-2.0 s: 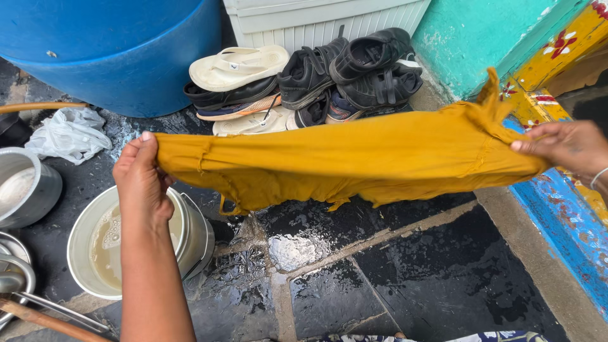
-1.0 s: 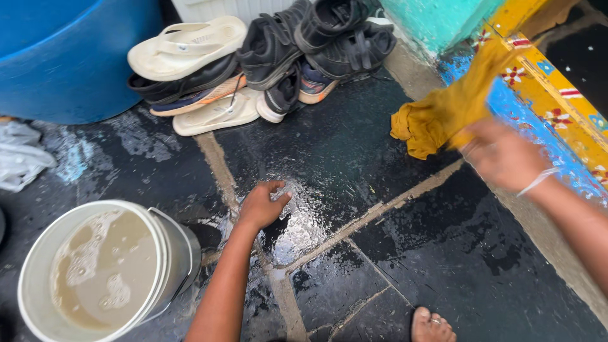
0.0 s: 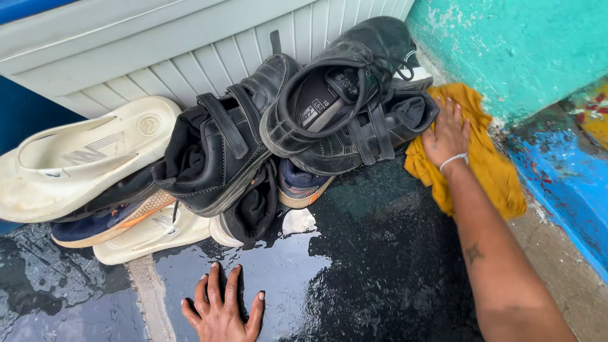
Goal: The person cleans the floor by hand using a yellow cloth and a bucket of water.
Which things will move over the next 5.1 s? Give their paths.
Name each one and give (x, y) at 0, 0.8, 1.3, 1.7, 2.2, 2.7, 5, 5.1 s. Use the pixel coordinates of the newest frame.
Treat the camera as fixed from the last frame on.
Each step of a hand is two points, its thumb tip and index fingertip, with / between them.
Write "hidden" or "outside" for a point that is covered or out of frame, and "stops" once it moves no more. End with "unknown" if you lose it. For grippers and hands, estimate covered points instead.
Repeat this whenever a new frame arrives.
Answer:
yellow cloth: (467, 154) (415, 207) (337, 293) outside (359, 284) (466, 267) (375, 340) (411, 311)
left hand: (260, 294)/(236, 268) (259, 296)/(233, 270) (244, 299)/(236, 276) (235, 298)/(233, 281) (239, 297)/(232, 281) (234, 295)/(227, 277) outside outside
right hand: (427, 130)/(442, 100) (357, 189)/(378, 157) (281, 301)/(281, 266) (360, 337)/(345, 330) (317, 301)/(326, 262) (480, 268)/(485, 240) outside/(413, 314) (445, 315)/(451, 284)

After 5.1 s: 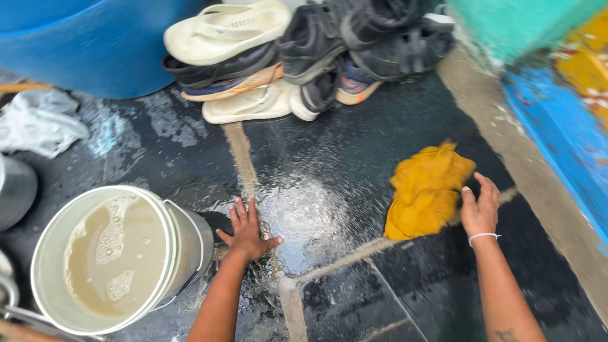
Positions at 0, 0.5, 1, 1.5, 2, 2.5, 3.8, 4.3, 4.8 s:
yellow cloth: (427, 190) (360, 147) (285, 169) (269, 163) (291, 237) (308, 281) (266, 222) (271, 172) (394, 142)
left hand: (283, 242)/(249, 200) (290, 247)/(252, 204) (289, 247)/(252, 201) (292, 250)/(252, 203) (250, 246)/(228, 215) (236, 226)/(230, 216) (263, 248)/(235, 230) (273, 260)/(240, 235) (280, 256)/(245, 231)
right hand: (453, 190)/(461, 174) (333, 136)/(362, 115) (267, 170)/(273, 138) (254, 171)/(239, 156) (285, 251)/(264, 243) (311, 251)/(292, 232) (264, 231)/(262, 205) (270, 164)/(263, 142) (418, 144)/(421, 123)

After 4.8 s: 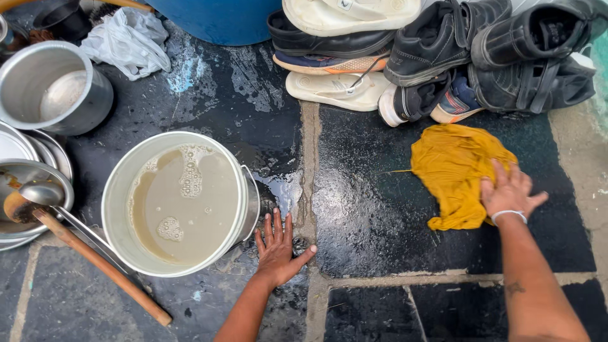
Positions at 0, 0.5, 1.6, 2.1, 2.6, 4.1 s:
yellow cloth: (458, 173) (497, 232) (394, 257) (388, 262) outside (347, 270)
white plastic bucket: (179, 204) (179, 204) (179, 204) (179, 204) (187, 202) (332, 212)
left hand: (317, 252)/(287, 216) (321, 255)/(290, 218) (379, 238)/(374, 211) (358, 239)/(362, 204) (260, 198)/(231, 163) (357, 297)/(357, 290)
right hand: (485, 183)/(495, 163) (487, 255)/(508, 236) (386, 279)/(397, 255) (388, 293)/(401, 269) outside (375, 302)/(376, 257)

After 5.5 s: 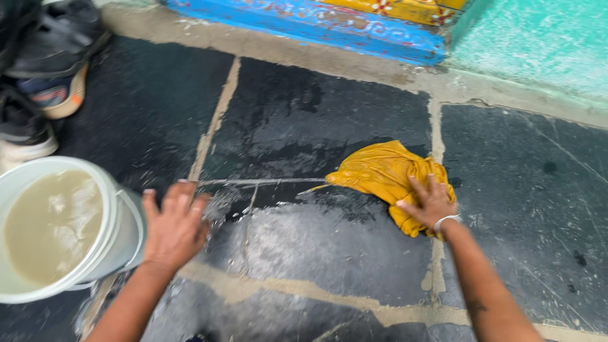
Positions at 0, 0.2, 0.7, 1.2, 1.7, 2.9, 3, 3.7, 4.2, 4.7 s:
yellow cloth: (391, 181) (403, 178) (429, 103) (315, 75) (300, 85) (385, 181) (374, 155) (315, 183) (389, 221) (223, 285)
left hand: (204, 223)/(204, 193) (258, 206)/(258, 178) (275, 163)/(249, 152) (279, 161)/(255, 151) (278, 157)/(257, 147) (270, 206)/(244, 197) (271, 206)/(245, 196) (257, 215)/(249, 207) (143, 237)/(116, 230) (123, 243)/(106, 251)
right hand: (399, 203)/(412, 179) (391, 185)/(404, 166) (418, 89)/(434, 80) (289, 67)/(306, 54) (305, 100)/(310, 84) (372, 170)/(397, 153) (357, 145)/(378, 128) (322, 190)/(311, 165) (371, 218)/(382, 195) (201, 305)/(182, 290)

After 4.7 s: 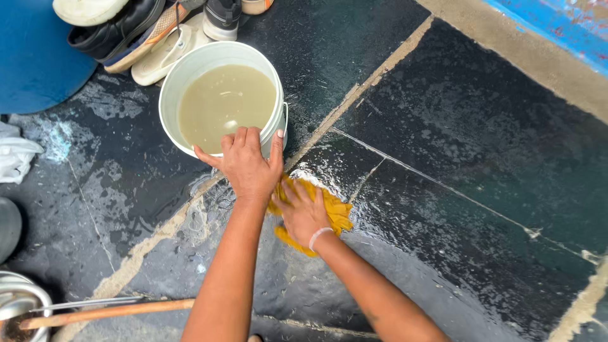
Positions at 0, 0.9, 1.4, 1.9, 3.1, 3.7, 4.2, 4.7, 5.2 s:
yellow cloth: (310, 215) (426, 311) (394, 224) outside (552, 250) (348, 231) (361, 236) (469, 233) (475, 205)
white plastic bucket: (223, 105) (212, 98) (221, 105) (239, 112) (233, 112) (231, 116) (203, 149) stops
left hand: (276, 134)/(259, 133) (261, 132)/(247, 142) (243, 139)/(228, 149) (247, 133)/(238, 139) (253, 140)/(237, 142) (273, 160)/(256, 129) (335, 201)/(343, 162) (372, 216)/(367, 197) (415, 144)/(411, 136)
right hand: (287, 219)/(278, 198) (404, 310)/(389, 281) (401, 217)/(397, 196) (525, 337)/(541, 326) (552, 221)/(582, 222) (402, 223)/(405, 200) (406, 194)/(412, 187) outside outside

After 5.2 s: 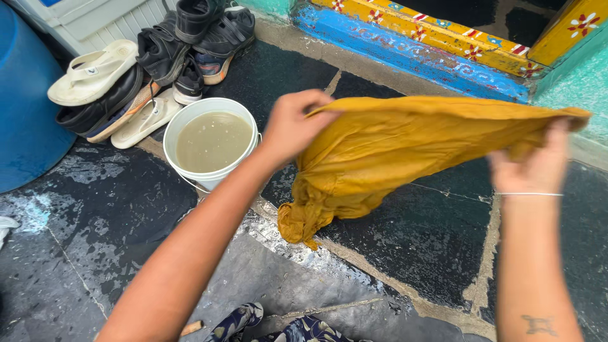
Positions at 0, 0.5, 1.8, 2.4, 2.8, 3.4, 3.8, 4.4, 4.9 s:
yellow cloth: (385, 152) (389, 175) (433, 142) (380, 130) (408, 159) (393, 163) (209, 92) (221, 142) (244, 169)
left hand: (340, 120)/(337, 119) (365, 195)/(344, 193) (387, 207)/(375, 158) (306, 42)/(315, 43) (422, 185)/(415, 114) (320, 165)/(322, 153) outside (233, 150)/(221, 120) (240, 178)/(242, 169)
right hand: (536, 114)/(532, 104) (484, 112)/(477, 114) (516, 106)/(495, 88) (526, 112)/(508, 95) (463, 117)/(441, 107) (509, 138)/(492, 129) (320, 206)/(316, 192) (343, 258)/(346, 206) (338, 260)/(344, 211)

